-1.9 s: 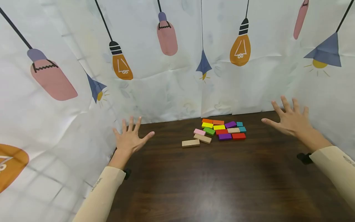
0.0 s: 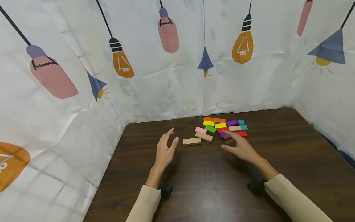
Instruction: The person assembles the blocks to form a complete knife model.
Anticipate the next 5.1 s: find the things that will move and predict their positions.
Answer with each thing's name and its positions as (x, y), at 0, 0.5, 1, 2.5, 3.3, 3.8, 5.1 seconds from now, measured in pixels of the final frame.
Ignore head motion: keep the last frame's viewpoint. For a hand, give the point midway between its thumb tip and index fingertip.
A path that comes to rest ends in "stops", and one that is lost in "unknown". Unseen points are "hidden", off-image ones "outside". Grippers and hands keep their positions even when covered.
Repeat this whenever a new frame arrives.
long natural wood block: (192, 141) (192, 141) (192, 141) (191, 142) (188, 145) (184, 147) (180, 147)
long natural wood block: (204, 137) (204, 137) (204, 137) (205, 138) (208, 141) (209, 146) (198, 145)
left hand: (171, 134) (174, 136) (178, 138) (180, 144) (176, 146) (172, 149) (168, 149)
right hand: (217, 139) (209, 137) (206, 136) (205, 140) (208, 142) (210, 147) (199, 147)

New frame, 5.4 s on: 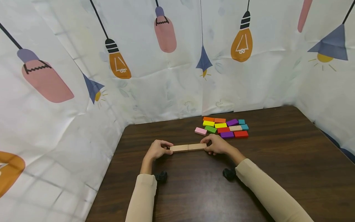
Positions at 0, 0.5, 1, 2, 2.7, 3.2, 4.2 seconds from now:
right hand: (198, 148) (200, 148) (199, 148) (198, 148) (197, 148) (199, 147) (228, 133)

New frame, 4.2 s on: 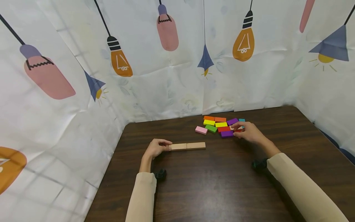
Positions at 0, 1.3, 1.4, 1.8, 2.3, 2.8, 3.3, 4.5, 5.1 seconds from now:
purple block: (227, 134) (225, 135) (225, 136) (224, 140) (219, 143) (214, 145) (212, 144) stops
right hand: (229, 132) (224, 137) (224, 138) (222, 142) (217, 145) (212, 146) stops

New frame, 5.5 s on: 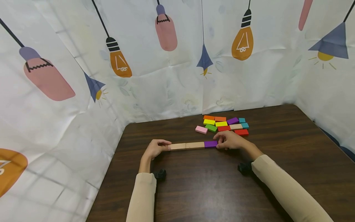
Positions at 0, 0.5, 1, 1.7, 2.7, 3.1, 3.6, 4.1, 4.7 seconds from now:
red block: (241, 132) (241, 132) (241, 132) (241, 132) (240, 138) (234, 143) (229, 144) (225, 144) (224, 143)
right hand: (211, 145) (230, 131) (245, 130) (243, 132) (240, 138) (235, 143) (230, 145) (225, 145) (224, 145)

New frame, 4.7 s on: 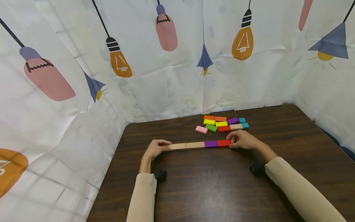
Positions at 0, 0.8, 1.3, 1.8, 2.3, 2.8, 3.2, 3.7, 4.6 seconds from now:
short pale wood block: (236, 126) (236, 126) (236, 126) (236, 126) (236, 127) (237, 128) (240, 131) (243, 139) (237, 142)
right hand: (224, 145) (225, 144) (232, 136) (236, 128) (236, 127) (237, 129) (240, 133) (244, 141) (238, 144)

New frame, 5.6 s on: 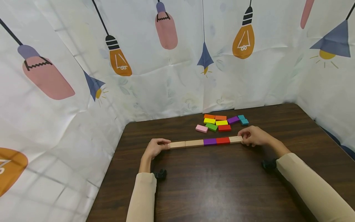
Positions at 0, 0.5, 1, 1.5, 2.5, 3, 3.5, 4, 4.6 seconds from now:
red block: (225, 128) (225, 128) (225, 128) (225, 128) (225, 128) (225, 128) (226, 130) (227, 130) (224, 140)
right hand: (236, 141) (236, 141) (236, 141) (235, 136) (225, 127) (224, 130) (226, 130) (227, 131) (225, 142)

